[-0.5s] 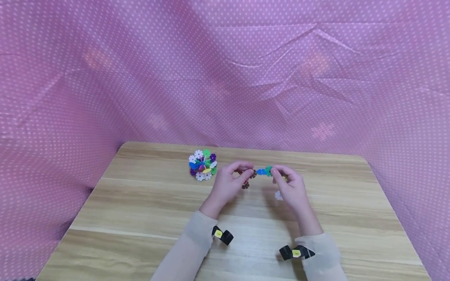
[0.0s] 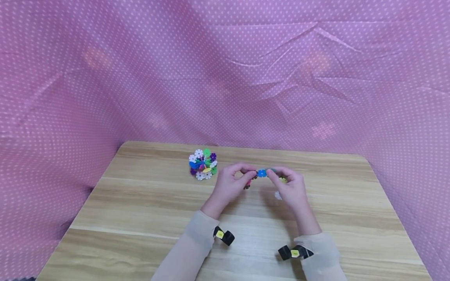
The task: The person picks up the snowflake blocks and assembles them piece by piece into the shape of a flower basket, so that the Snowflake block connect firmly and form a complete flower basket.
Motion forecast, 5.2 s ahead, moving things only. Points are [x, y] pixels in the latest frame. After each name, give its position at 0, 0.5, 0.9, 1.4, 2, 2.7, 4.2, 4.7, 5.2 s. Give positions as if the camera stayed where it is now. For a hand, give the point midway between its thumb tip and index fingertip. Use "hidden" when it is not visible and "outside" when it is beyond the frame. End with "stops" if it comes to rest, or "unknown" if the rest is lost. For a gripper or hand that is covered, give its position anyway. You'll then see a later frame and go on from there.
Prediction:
multicolored snowflake block arch: [269, 174] [267, 175] [273, 173] [277, 172] [285, 168] [279, 172] [269, 165] [262, 161] [260, 162]
brown and pink snowflake block segment: [250, 180] [249, 179] [252, 175] [256, 173] [265, 168] [259, 175] [249, 169] [241, 166] [241, 169]
multicolored snowflake block basket body: [202, 165] [202, 165] [202, 165] [210, 163] [253, 177] [261, 186] [261, 186] [255, 180] [259, 181]
left hand: [252, 170] [251, 169] [222, 157] [207, 161] [249, 176] [251, 178] [242, 171] [235, 170] [235, 173]
right hand: [264, 171] [263, 172] [270, 171] [274, 169] [283, 166] [277, 169] [277, 181] [270, 176] [270, 176]

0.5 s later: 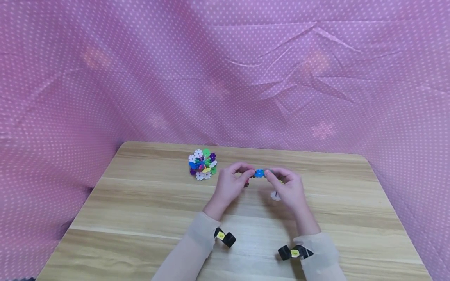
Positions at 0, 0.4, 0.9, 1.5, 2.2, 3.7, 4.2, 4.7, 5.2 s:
multicolored snowflake block arch: [266, 175] [273, 173] [277, 172] [285, 168] [278, 172] [268, 165] [261, 161] [260, 162] [265, 163]
brown and pink snowflake block segment: [249, 180] [252, 175] [255, 174] [264, 168] [258, 175] [248, 169] [241, 166] [240, 169] [244, 170]
multicolored snowflake block basket body: [202, 165] [202, 165] [210, 163] [253, 177] [260, 186] [260, 186] [255, 180] stops
left hand: [251, 169] [222, 157] [207, 162] [249, 176] [250, 178] [242, 171] [235, 170] [234, 173] [238, 173]
right hand: [263, 172] [270, 171] [274, 169] [282, 166] [277, 169] [276, 181] [270, 176] [270, 176] [275, 174]

